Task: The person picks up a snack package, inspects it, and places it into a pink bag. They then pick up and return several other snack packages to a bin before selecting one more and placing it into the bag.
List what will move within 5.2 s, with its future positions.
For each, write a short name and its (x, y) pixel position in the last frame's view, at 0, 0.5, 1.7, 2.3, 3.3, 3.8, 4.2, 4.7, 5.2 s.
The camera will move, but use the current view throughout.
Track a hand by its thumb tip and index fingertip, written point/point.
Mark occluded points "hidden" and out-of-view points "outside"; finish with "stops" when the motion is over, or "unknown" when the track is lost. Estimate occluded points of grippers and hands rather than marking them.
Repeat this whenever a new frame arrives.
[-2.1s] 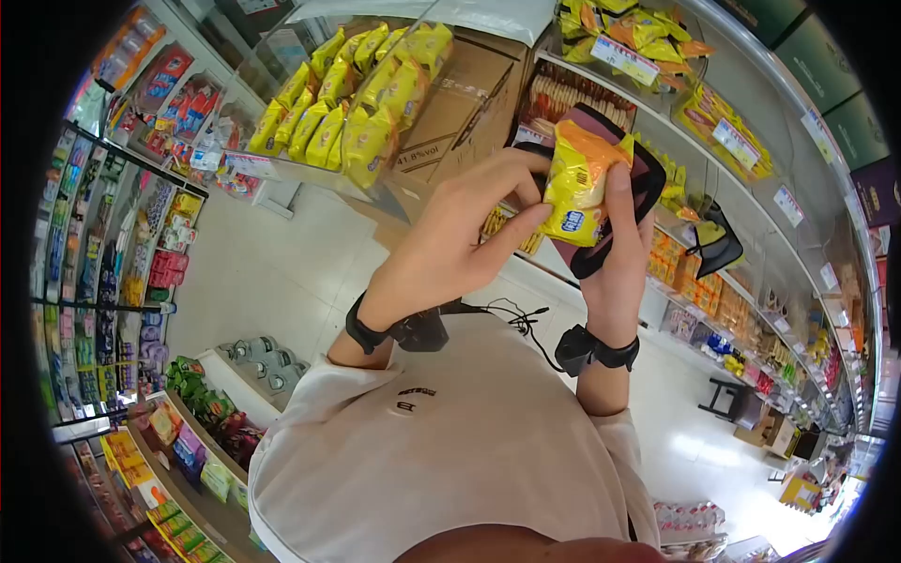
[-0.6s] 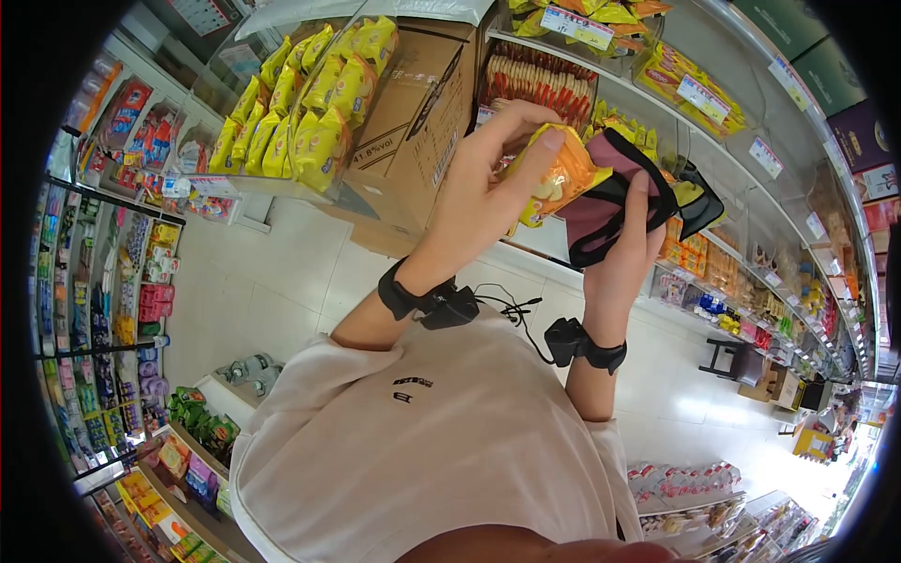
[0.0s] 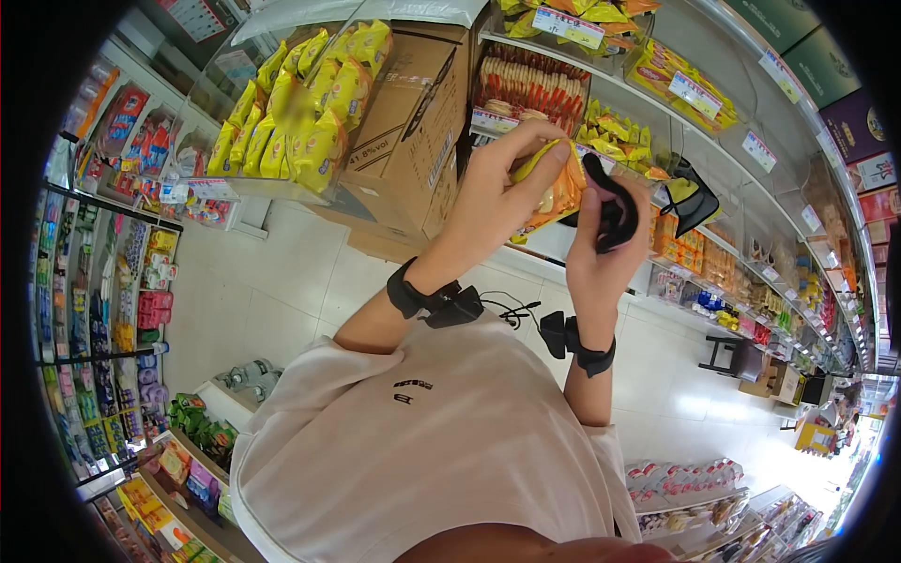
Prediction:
pink cloth with black trim: (612, 207) (624, 178) (691, 228) (753, 289) (713, 147) (685, 95) (689, 115) (692, 118) (674, 125)
yellow and orange snack packet: (552, 183) (580, 185) (620, 180) (717, 272) (674, 102) (640, 53) (675, 62) outside outside
left hand: (566, 156)/(566, 148) (570, 150)/(573, 134) (617, 169)/(621, 142) (724, 274)/(716, 224) (678, 103)/(664, 61) (633, 42)/(616, 17) (667, 78)/(677, 49) outside outside
right hand: (586, 194)/(603, 184) (665, 195)/(623, 168) (678, 205)/(679, 189) (762, 281)/(749, 262) (700, 128)/(702, 120) (673, 78)/(679, 72) (697, 89)/(685, 86) (700, 101)/(695, 98) (691, 102)/(686, 109)

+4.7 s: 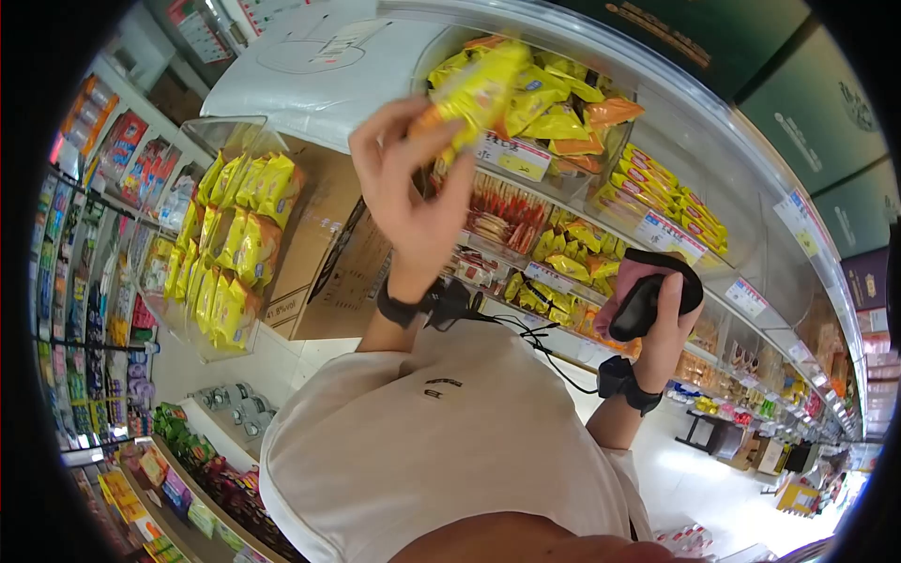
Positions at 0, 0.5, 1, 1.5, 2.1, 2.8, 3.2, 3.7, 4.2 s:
pink cloth with black trim: (645, 296) (621, 296) (603, 324) (548, 398) (476, 361) (387, 346) (313, 458) (362, 470) (380, 473)
yellow and orange snack packet: (476, 96) (460, 52) hidden hidden hidden hidden hidden hidden hidden
yellow and orange snack packet: hidden hidden hidden hidden hidden (110, 302) (271, 447) (324, 450) (340, 445)
left hand: (472, 145)/(454, 121) (475, 94)/(456, 61) (461, 171)/(457, 160) (345, 424)/(335, 411) (184, 289)/(175, 278) (112, 322)/(98, 300) (247, 455)/(229, 448) (301, 447)/(288, 431) (320, 447)/(330, 434)
right hand: (661, 276)/(660, 260) (651, 271)/(648, 267) (645, 323)/(635, 297) (589, 402)/(581, 380) (499, 367)/(498, 343) (407, 363)/(410, 320) (317, 483)/(315, 407) (326, 449)/(348, 431) (343, 456)/(368, 439)

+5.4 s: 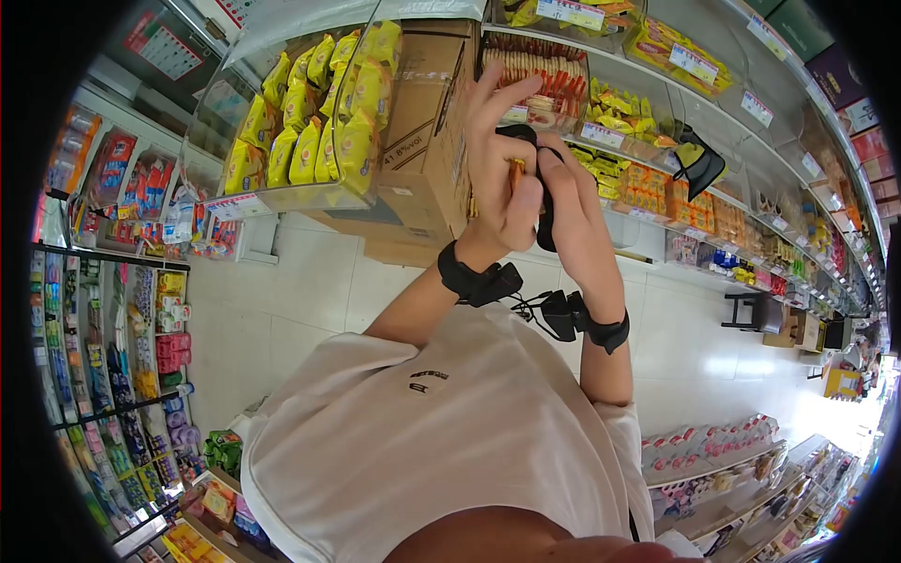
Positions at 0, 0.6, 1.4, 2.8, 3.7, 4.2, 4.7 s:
pink cloth with black trim: (538, 183) (634, 160) (715, 195) (675, 79) (684, 84) (660, 112) (693, 176)
yellow and orange snack packet: (517, 172) (587, 148) (672, 195) (645, 39) outside hidden hidden
left hand: (542, 175)/(529, 159) (575, 131)/(581, 111) (651, 174)/(663, 161) (649, 55)/(643, 27) outside outside (696, 154)/(686, 127)
right hand: (542, 159)/(524, 147) (637, 144)/(633, 129) (719, 190)/(718, 173) (680, 61)/(674, 65) (699, 64)/(687, 69) (678, 91)/(668, 88) (714, 182)/(706, 166)

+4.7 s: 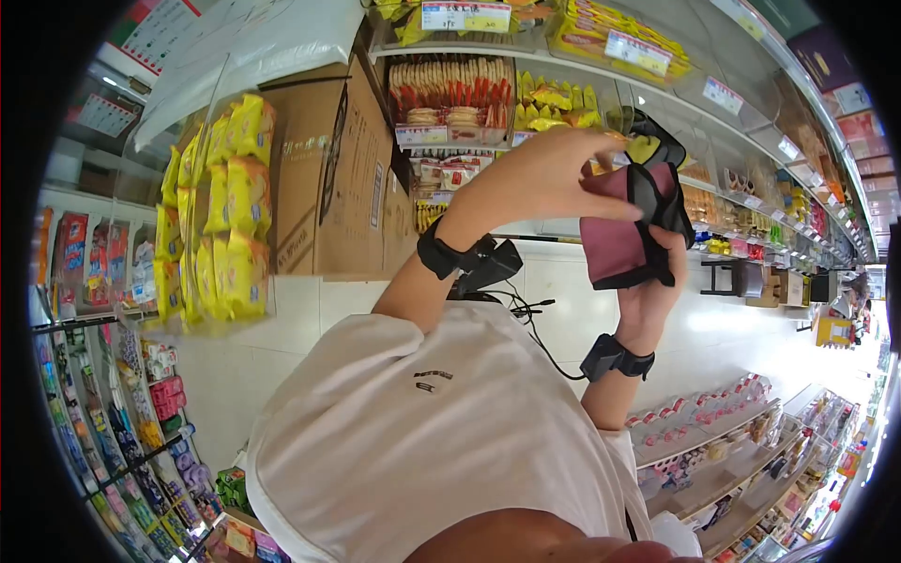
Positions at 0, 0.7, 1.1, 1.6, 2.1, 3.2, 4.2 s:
pink cloth with black trim: (631, 225) (519, 345) (325, 368) (370, 280) (371, 268) (477, 329) (433, 328)
yellow and orange snack packet: (189, 279) (189, 279) (189, 279) (189, 279) (117, 285) (379, 339) (378, 314)
left hand: (631, 208)/(621, 162) (498, 351)/(498, 302) (280, 382)/(274, 373) (130, 314)/(131, 308) (119, 313)/(97, 299) (371, 372)/(364, 347) (360, 312)/(350, 294)
right hand: (661, 226)/(653, 200) (547, 343)/(543, 329) (359, 364)/(363, 308) (361, 314)/(403, 247) (389, 301)/(406, 248) (443, 332)/(469, 298) (414, 365)/(446, 307)

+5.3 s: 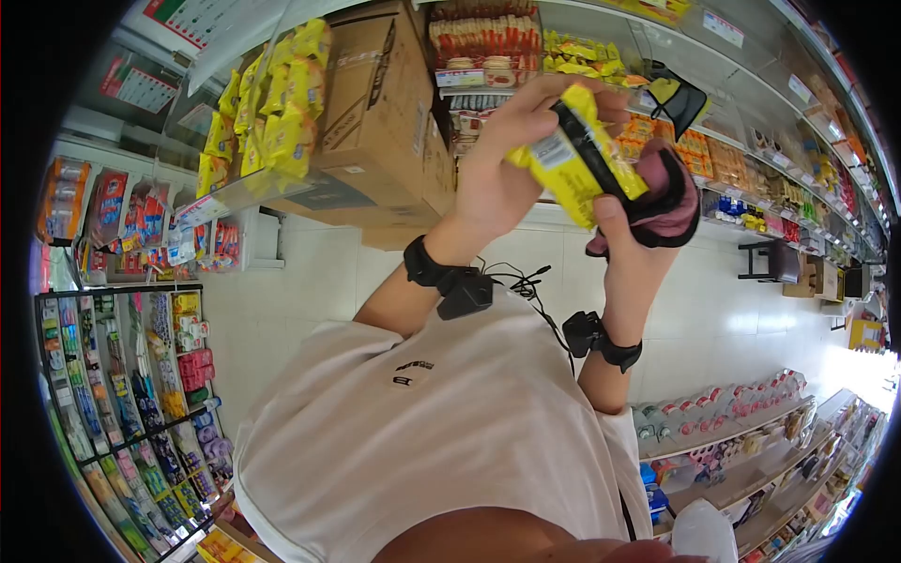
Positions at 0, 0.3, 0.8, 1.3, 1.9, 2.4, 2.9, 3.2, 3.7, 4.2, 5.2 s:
pink cloth with black trim: (659, 200) (727, 207) (716, 146) (676, 29) outside outside (625, 4) (633, 49) (650, 127) (593, 162) (482, 157)
yellow and orange snack packet: (577, 155) (664, 168) (669, 90) outside outside outside hidden hidden hidden hidden hidden
yellow and orange snack packet: (211, 175) (211, 175) (211, 175) (211, 175) (211, 175) (211, 175) (211, 175) (211, 175) (211, 175) (200, 168) (175, 153)
left hand: (540, 122)/(590, 95) (642, 129)/(642, 106) (663, 73)/(635, 44) outside outside outside outside outside (574, 9)/outside (207, 143)/(202, 129) (177, 164)/(163, 160)
right hand: (591, 195)/(651, 156) (704, 191)/(712, 164) (701, 130)/(702, 110) (652, 10)/(671, 8) outside outside outside (646, 36)/(641, 39) (659, 110)/(659, 107) (593, 147)/(598, 115) (483, 135)/(495, 118)

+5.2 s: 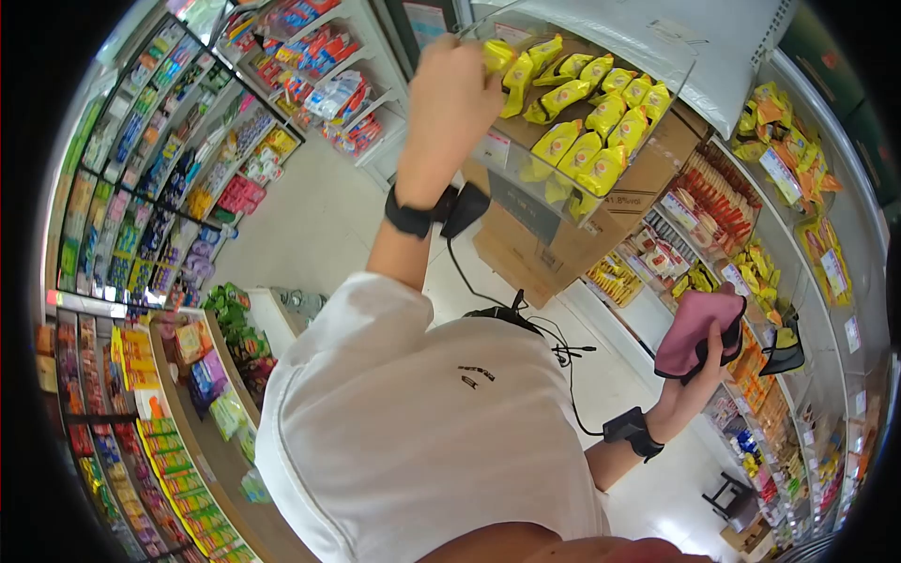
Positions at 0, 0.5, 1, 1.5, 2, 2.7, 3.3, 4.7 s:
pink cloth with black trim: (700, 334) (752, 272) (743, 328) (738, 346) (741, 368) (745, 388) (698, 356) (768, 418)
yellow and orange snack packet: (493, 59) (714, 271) (705, 297) (711, 319) (701, 329) (708, 349) (724, 331) (772, 375)
left hand: (494, 75)/(482, 53) (683, 283)/(717, 240) (716, 304)/(729, 269) (730, 299)/(738, 285) (726, 307)/(733, 299) (732, 341)/(728, 338) (738, 314)/(740, 310) (784, 355)/(785, 356)
right hand: (718, 328)/(723, 314) (752, 289)/(749, 265) (734, 310)/(742, 297) (733, 337)/(749, 318) (755, 357)/(763, 337) (758, 373)/(767, 357) (744, 347)/(707, 339) (785, 412)/(780, 390)

